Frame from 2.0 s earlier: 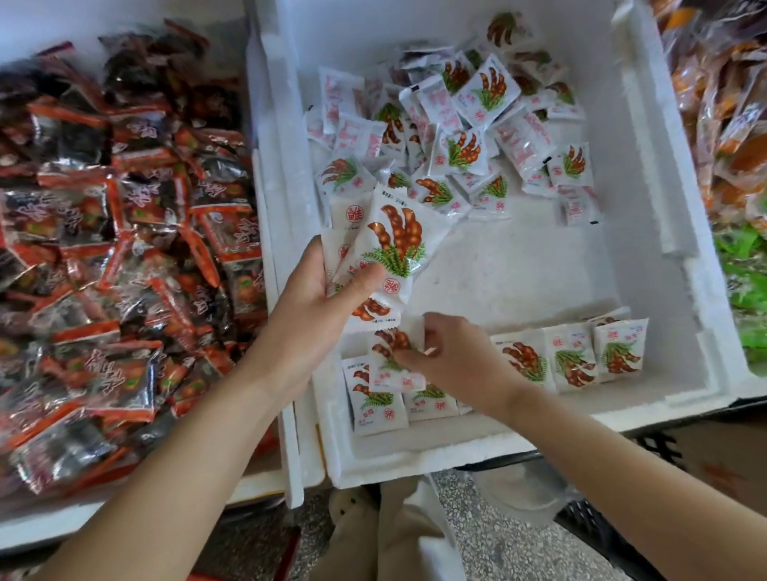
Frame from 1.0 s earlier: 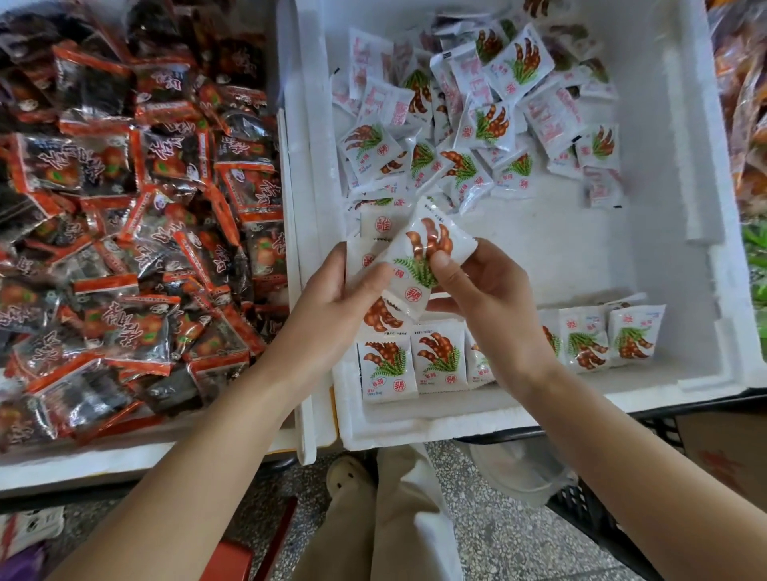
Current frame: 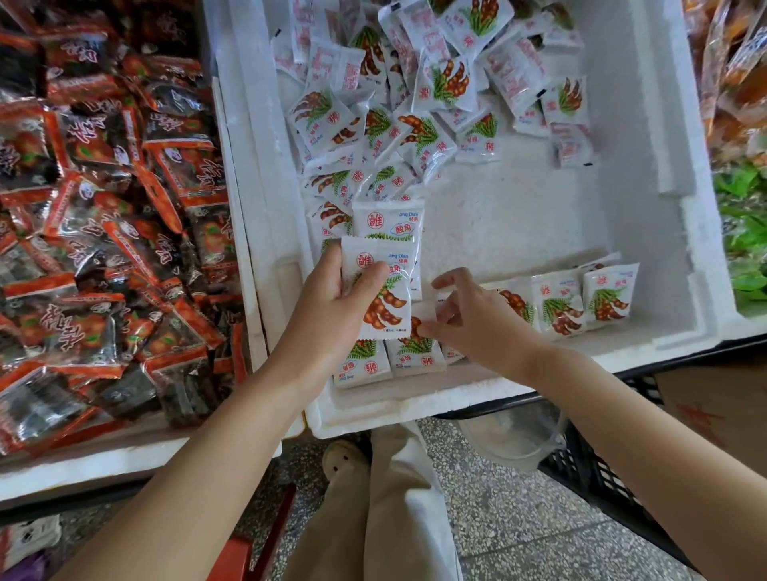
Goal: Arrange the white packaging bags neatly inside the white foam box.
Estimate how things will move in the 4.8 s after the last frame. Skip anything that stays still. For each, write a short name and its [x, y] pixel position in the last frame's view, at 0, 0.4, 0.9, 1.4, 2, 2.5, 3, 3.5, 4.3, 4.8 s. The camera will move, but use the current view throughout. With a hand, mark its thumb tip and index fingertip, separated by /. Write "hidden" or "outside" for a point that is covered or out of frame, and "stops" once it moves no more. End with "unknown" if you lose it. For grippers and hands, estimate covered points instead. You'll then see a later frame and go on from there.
white tamarind snack packet: [389, 224] [444, 267] [469, 320] [465, 329] stops
white tamarind snack packet: [380, 287] [417, 321] [404, 272] [436, 286] [528, 289] [520, 313] [516, 317] stops
white tamarind snack packet: [446, 83] [446, 83] [446, 83] [446, 83] [446, 83] [446, 83] [446, 83] [446, 83] [431, 150] [362, 166]
white tamarind snack packet: [319, 116] [319, 116] [319, 116] [319, 116] [319, 116] [319, 116] [319, 116] [339, 125] [378, 142] [315, 179]
left hand: [386, 261]/[392, 243] [429, 296]/[438, 273] [409, 263]/[414, 238] [445, 287]/[453, 263] [494, 280]/[486, 245] [468, 329]/[474, 270] [394, 196]/[398, 152] [382, 149]/[364, 119] [406, 158]/[414, 151] [371, 181]/[363, 168]
right hand: [416, 321]/[428, 286] [455, 254]/[442, 265] [470, 298]/[470, 294] [476, 274]/[464, 260] [535, 294]/[543, 269] [527, 297]/[540, 291] [485, 214]/[495, 160] [408, 162]/[441, 114] [454, 147]/[457, 156] [447, 187]/[453, 159]

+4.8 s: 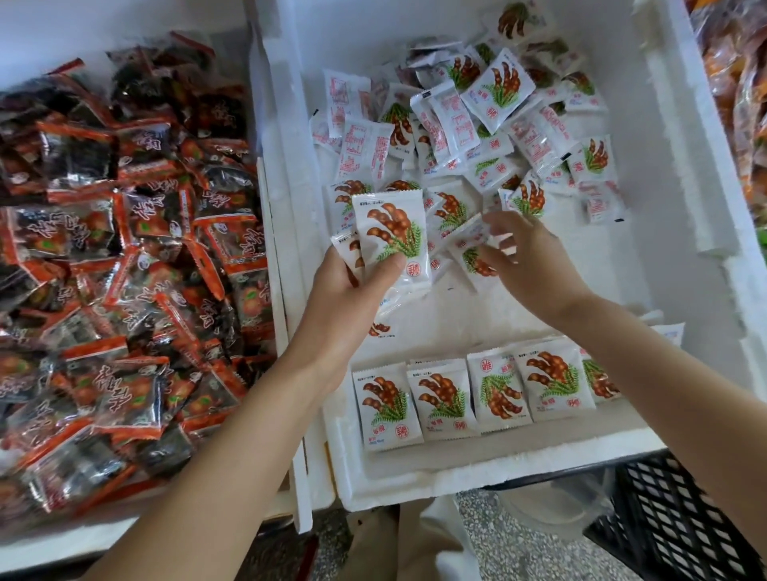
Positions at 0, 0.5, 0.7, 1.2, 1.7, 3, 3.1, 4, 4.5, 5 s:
white tamarind snack packet: [393, 236] [371, 235] [371, 232] [334, 232] [295, 240] [357, 233] [367, 233] [338, 222] [418, 238] [526, 293]
white tamarind snack packet: [349, 252] [327, 253] [325, 250] [289, 253] [250, 262] [314, 252] [323, 251] [293, 237] [364, 251] [434, 259]
white tamarind snack packet: [477, 254] [491, 254] [478, 260] [416, 315] [424, 320] stops
white tamarind snack packet: hidden hidden hidden hidden hidden [470, 283] [474, 292] [473, 320] stops
left hand: [403, 254]/[394, 237] [379, 255]/[370, 234] [378, 253]/[370, 233] [348, 250]/[336, 230] [310, 261]/[303, 236] [370, 254]/[358, 235] [377, 254]/[367, 235] [350, 245]/[342, 223] [414, 265]/[400, 233] [445, 260]/[444, 252]
right hand: [475, 248]/[481, 220] [477, 248]/[486, 235] [460, 259]/[473, 252] [411, 302]/[404, 276] [352, 239]/[383, 184] [470, 293]/[475, 288] [475, 303]/[477, 295] [379, 247]/[395, 213] [418, 233]/[412, 233] [520, 286]/[549, 289]

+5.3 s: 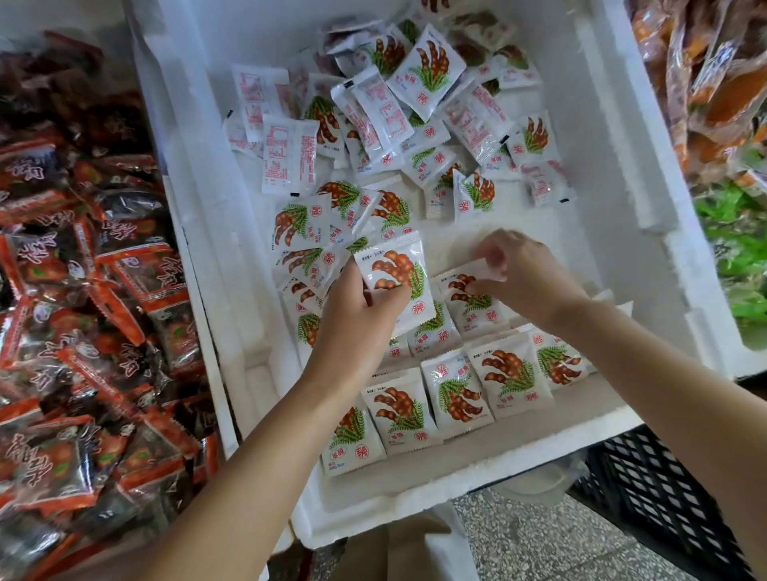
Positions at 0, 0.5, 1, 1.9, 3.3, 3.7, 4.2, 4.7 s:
white tamarind snack packet: [397, 279] [538, 246] [528, 278] [519, 278] stops
white tamarind snack packet: [297, 223] [297, 223] [297, 223] hidden [219, 302] [227, 322] [246, 311] hidden
white tamarind snack packet: [475, 193] [475, 193] [475, 193] [465, 188] [198, 253] [204, 271] [219, 262] [180, 288]
white tamarind snack packet: hidden hidden hidden hidden [301, 259] [299, 258] [283, 211] [210, 270]
left hand: [409, 283]/[405, 270] [486, 282]/[486, 246] [472, 297]/[491, 251] [309, 222]/[315, 182] [213, 259]/[190, 241] [211, 277]/[201, 263] [219, 260]/[216, 254] [233, 280]/[205, 263]
right hand: [466, 281]/[478, 266] [525, 225]/[525, 217] [512, 255]/[504, 252] [446, 207]/[454, 159] [320, 276]/[330, 226] [306, 255]/[322, 235] [310, 228]/[300, 233] [300, 268]/[303, 243]

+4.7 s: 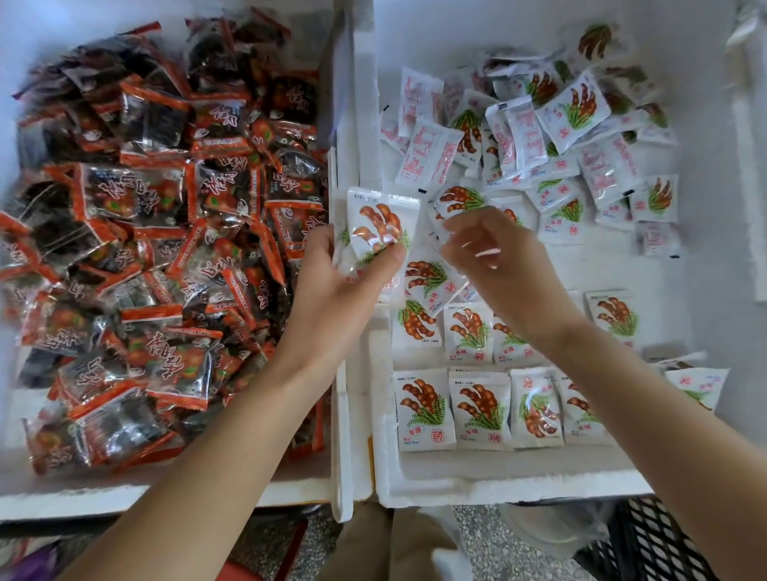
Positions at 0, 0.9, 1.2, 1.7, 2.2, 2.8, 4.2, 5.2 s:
white tamarind snack packet: hidden hidden hidden hidden hidden [612, 319] [601, 281] [630, 304]
white tamarind snack packet: [345, 243] [340, 257] [344, 260] [367, 260] [482, 265] [615, 270] [641, 287] [675, 320]
white tamarind snack packet: [381, 234] [380, 256] [383, 258] [404, 262] [520, 306] [713, 287] hidden hidden
white tamarind snack packet: [429, 279] [417, 300] [415, 323] [417, 333] stops
left hand: [395, 247]/[373, 227] [397, 268]/[370, 248] [400, 272]/[375, 250] [420, 279]/[391, 252] [525, 271]/[501, 277] [617, 267]/[606, 259] [632, 300]/[627, 277] [620, 312]/[630, 284]
right hand: [436, 253]/[442, 233] [401, 300]/[401, 267] [404, 304]/[405, 289] [438, 267]/[424, 268] [548, 288]/[544, 294] [700, 275]/[702, 265] [617, 280]/[620, 273] [662, 312]/[647, 290]

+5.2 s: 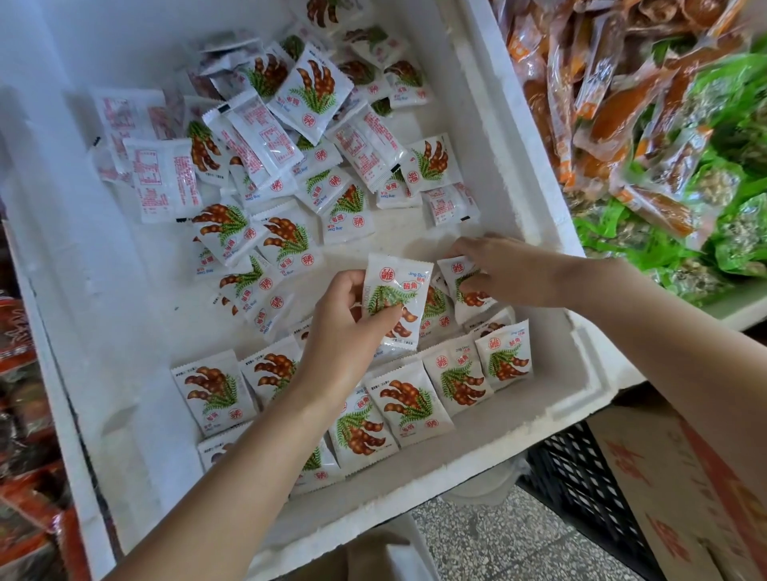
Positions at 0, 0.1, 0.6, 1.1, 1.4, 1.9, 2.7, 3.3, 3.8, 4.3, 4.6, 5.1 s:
white tamarind snack packet: [397, 301] [400, 300] [425, 283] [430, 305] [418, 296] hidden hidden hidden hidden [409, 310] stops
white tamarind snack packet: [469, 289] [468, 288] [472, 304] stops
white tamarind snack packet: [286, 238] [286, 238] [286, 238] [286, 238] [286, 238] [286, 238] [313, 252] [292, 265] [189, 301] [140, 314] [142, 312] hidden
white tamarind snack packet: [225, 228] [225, 228] [225, 228] [225, 228] [225, 228] [225, 228] [244, 245] [220, 280] hidden hidden hidden hidden
white tamarind snack packet: hidden hidden hidden hidden hidden hidden hidden hidden hidden [260, 262] [249, 252] [137, 319]
left hand: [401, 306]/[393, 279] [404, 305]/[395, 278] [409, 306]/[409, 276] [363, 335]/[376, 296] [364, 335]/[377, 297] [315, 296]/[322, 268] [258, 262]/[227, 216] [227, 273]/[219, 259] [192, 317]/[177, 300] [151, 326]/[138, 305] [146, 315]/[140, 304] [160, 326]/[156, 296]
right hand: [463, 281]/[451, 260] [465, 281]/[447, 253] [419, 254]/[423, 255] [411, 270]/[394, 269] [404, 271]/[391, 274] [367, 259]/[350, 232] [299, 270]/[301, 220] [286, 258]/[278, 243] [223, 258]/[230, 238] [239, 280]/[259, 261] [244, 234]/[259, 239] [189, 279]/[198, 273]

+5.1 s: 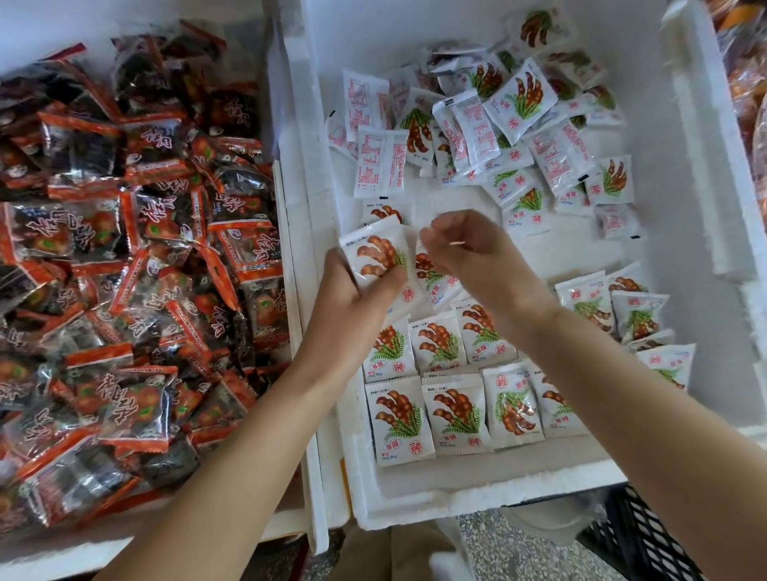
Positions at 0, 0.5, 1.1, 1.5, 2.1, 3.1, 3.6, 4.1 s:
white tamarind snack packet: [379, 258] [349, 249] [337, 262] [326, 268] [328, 264] hidden hidden [421, 288]
white tamarind snack packet: [436, 274] [426, 271] [382, 336] stops
white tamarind snack packet: [386, 216] [386, 216] [386, 216] [386, 216] [408, 216] [406, 295] [463, 320] [500, 307]
left hand: [402, 266]/[392, 242] [370, 257]/[359, 234] [356, 267]/[347, 248] [344, 271]/[333, 251] [348, 270]/[342, 250] [437, 313]/[419, 291] [468, 301]/[447, 317] [428, 283]/[421, 287]
right hand: [421, 234]/[425, 231] [417, 267]/[439, 254] [385, 324]/[400, 318] [398, 268]/[419, 236] [418, 216]/[425, 223] [463, 288]/[459, 290] [478, 310]/[489, 325] [511, 297]/[522, 282]

